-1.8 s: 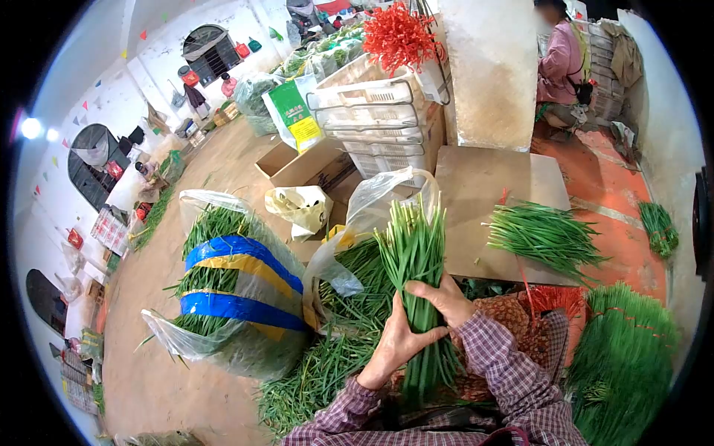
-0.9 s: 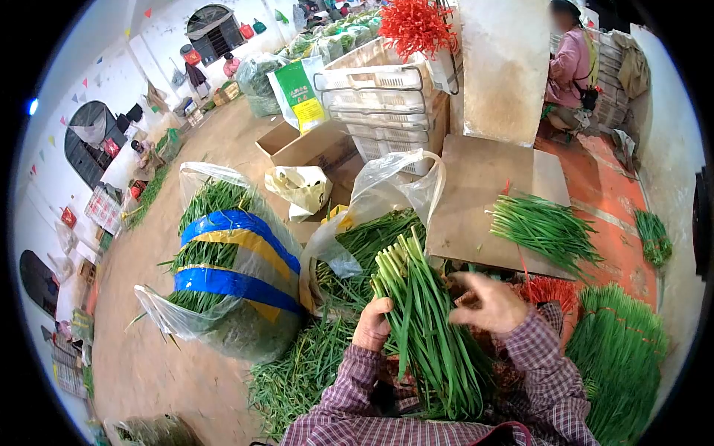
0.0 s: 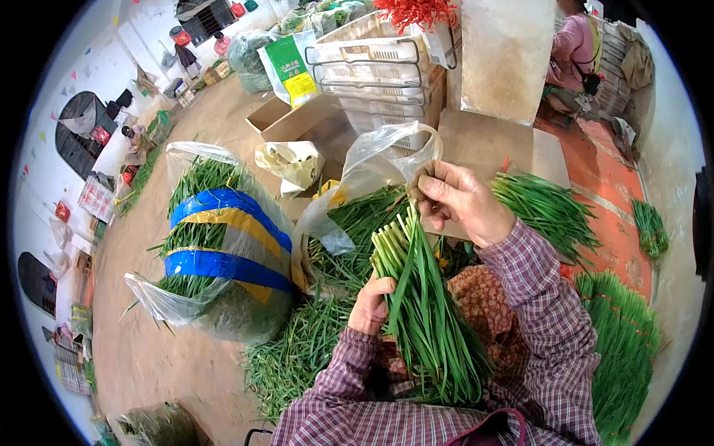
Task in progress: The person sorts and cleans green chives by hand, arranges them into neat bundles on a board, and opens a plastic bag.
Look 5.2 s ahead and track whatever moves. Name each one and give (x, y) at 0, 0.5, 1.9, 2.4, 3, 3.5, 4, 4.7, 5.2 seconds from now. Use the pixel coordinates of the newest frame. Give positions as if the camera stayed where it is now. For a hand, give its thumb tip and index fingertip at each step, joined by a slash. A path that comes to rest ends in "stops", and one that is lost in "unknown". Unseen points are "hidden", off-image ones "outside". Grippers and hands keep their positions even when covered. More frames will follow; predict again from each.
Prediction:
bunch of green chives: (427, 307) (429, 317) (430, 310) (430, 311) (350, 317) (419, 318) (421, 317) (423, 318) (417, 321)
left hand: (391, 282)/(398, 251) (409, 277)/(409, 244) (410, 265)/(405, 239) (396, 253)/(397, 240) (287, 237)/(299, 230) (403, 266)/(391, 242) (394, 264)/(389, 242) (397, 271)/(395, 242) (395, 262)/(389, 238)
right hand: (421, 183)/(412, 194) (394, 238)/(396, 236) (408, 241)/(404, 239) (428, 231)/(418, 234) (633, 163)/(623, 174) (389, 255)/(390, 238) (404, 241)/(401, 240) (400, 247)/(403, 240) (417, 266)/(423, 254)

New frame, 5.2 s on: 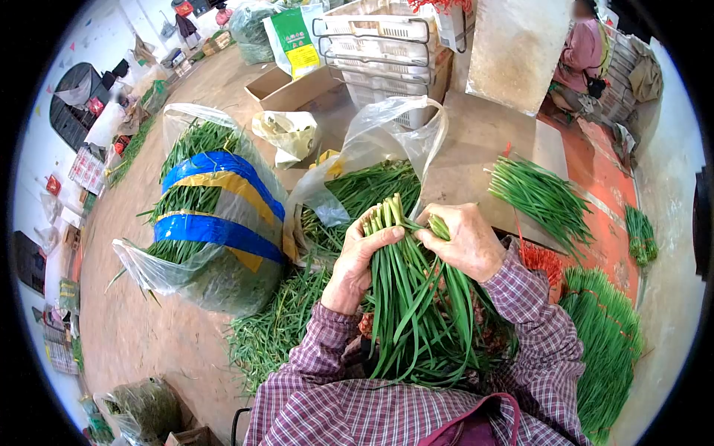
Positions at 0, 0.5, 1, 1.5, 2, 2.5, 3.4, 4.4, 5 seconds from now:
bunch of green chives: (419, 292) (401, 297) (427, 293) (428, 291) (424, 289) (423, 288) (372, 283) (407, 287) (363, 273)
left hand: (400, 229)/(394, 206) (391, 239)/(396, 222) (399, 232)/(406, 216) (402, 236)/(406, 221) (404, 232)/(401, 206) (398, 223)/(399, 207) (366, 231)/(371, 206) (400, 236)/(395, 209) (342, 204)/(345, 197)
right hand: (423, 235)/(429, 224) (463, 197)/(463, 197) (417, 222)/(416, 217) (423, 212)/(424, 213) (407, 217)/(420, 211) (415, 208)/(423, 204) (432, 192)/(428, 186) (407, 212)/(411, 202) (482, 175)/(472, 179)

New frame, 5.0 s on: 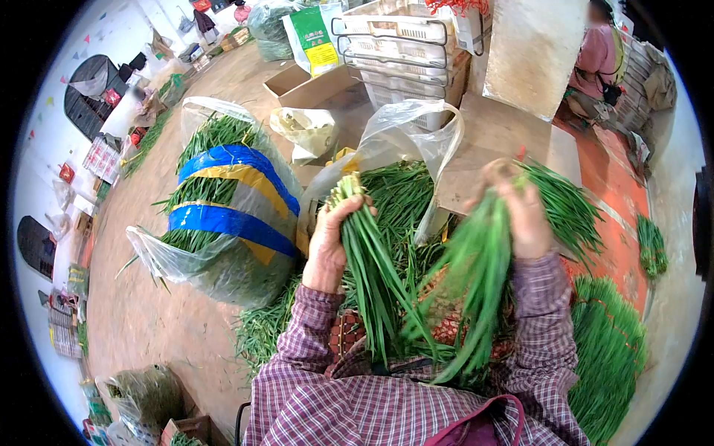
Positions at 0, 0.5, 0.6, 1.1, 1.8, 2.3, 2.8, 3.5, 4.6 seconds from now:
bunch of green chives: (374, 268) (411, 283) (412, 285) (411, 285) (421, 285) (430, 290) (438, 293) (438, 292) (465, 304)
left hand: (356, 199)/(359, 193) (393, 218)/(393, 200) (396, 222)/(395, 202) (405, 233)/(403, 209) (399, 221)/(398, 217) (416, 237)/(406, 216) (420, 239)/(413, 218) (425, 235)/(412, 223) (421, 259)/(419, 236)
right hand: (493, 175)/(484, 179) (402, 227)/(416, 218) (409, 223)/(417, 217) (429, 209)/(432, 199) (456, 189)/(449, 191) (426, 215)/(430, 224) (423, 221)/(432, 217) (421, 221)/(438, 219) (428, 229)/(425, 218)

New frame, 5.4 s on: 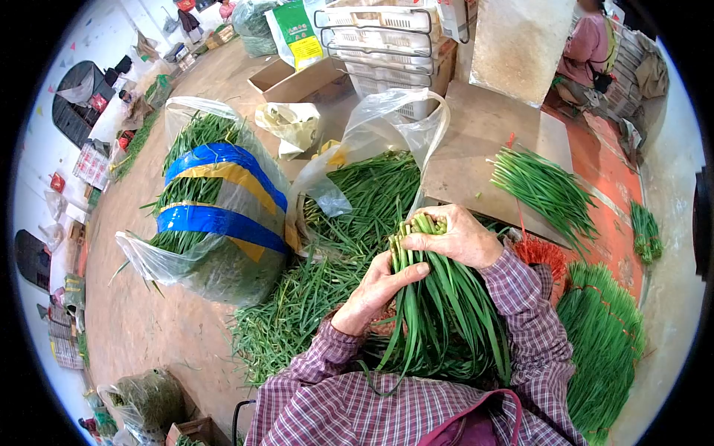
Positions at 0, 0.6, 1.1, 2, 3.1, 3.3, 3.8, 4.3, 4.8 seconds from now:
bunch of green chives: (441, 303) (481, 256) (472, 224) (422, 277) (352, 204) (327, 166) (371, 199) (461, 274) (447, 256)
left hand: (423, 267)/(424, 247) (313, 186)/(323, 176) (322, 134)/(337, 112) (424, 208)/(435, 180) (280, 122)/(282, 103) (248, 102)/(252, 86) (469, 240)/(475, 226) (496, 361)/(496, 354) (488, 364)/(503, 355)
right hand: (406, 244)/(411, 237) (501, 151)/(487, 151) (474, 107)/(454, 106) (418, 166)/(430, 143) (387, 217)/(386, 122) (372, 237)/(348, 197) (497, 238)/(497, 220) (517, 264)/(513, 258) (415, 301)/(424, 292)

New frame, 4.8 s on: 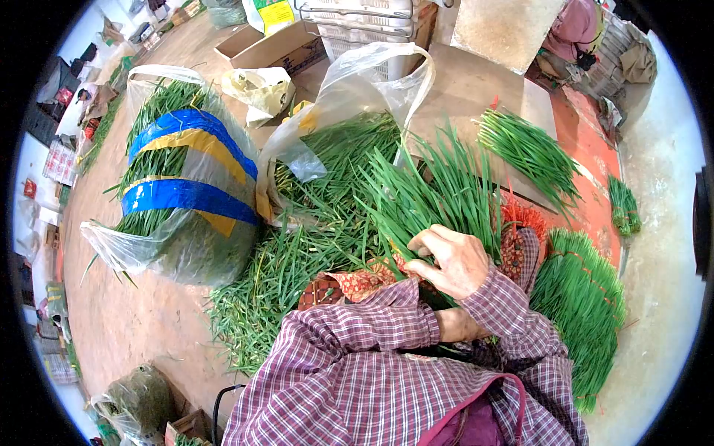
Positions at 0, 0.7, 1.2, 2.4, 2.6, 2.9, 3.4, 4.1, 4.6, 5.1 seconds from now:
bunch of green chives: (437, 217) (444, 226) (431, 230) (425, 226) (422, 227) (432, 228) (430, 231) (436, 223) stops
left hand: (483, 330)/(497, 321) (492, 325)/(508, 318) (484, 318)/(494, 312) (478, 319)/(502, 318) (500, 316)/(524, 313) (479, 322)/(484, 314) (487, 315)/(486, 308) (487, 325)/(492, 316) (483, 323)/(491, 313) (484, 328)/(491, 319)
right hand: (410, 266)/(419, 255) (395, 309)/(396, 304) (444, 213)/(437, 204) (432, 224)/(436, 220) (429, 200)/(433, 195) (423, 164)/(431, 159) (418, 127)/(427, 128) (457, 246)/(452, 236) (456, 245)/(455, 224) (469, 244)/(458, 219)

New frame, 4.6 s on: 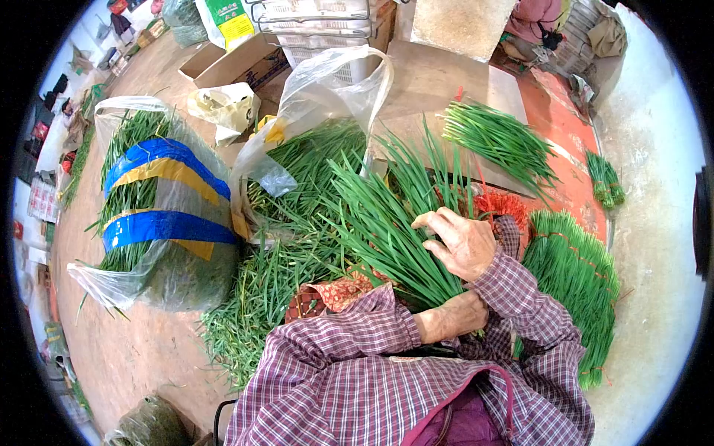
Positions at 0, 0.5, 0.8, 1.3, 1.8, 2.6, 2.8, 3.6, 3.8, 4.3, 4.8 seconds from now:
left hand: (470, 318)/(476, 307) (471, 323)/(477, 313) (471, 321)/(478, 311) (472, 320)/(479, 310) (465, 304)/(467, 298) (458, 316)/(484, 312) (460, 313)/(486, 310) (467, 306)/(491, 300) (471, 308)/(494, 302) (477, 303)/(498, 292) (468, 302)/(484, 289)
right hand: (428, 246)/(424, 226) (441, 244)/(426, 221) (445, 238)/(432, 230) (433, 250)/(435, 244) (449, 274)/(447, 269) (430, 257)/(434, 239) (434, 254)/(436, 232) (431, 263)/(436, 246) (433, 265)/(438, 245) (439, 266)/(444, 254) (446, 292)/(445, 284)

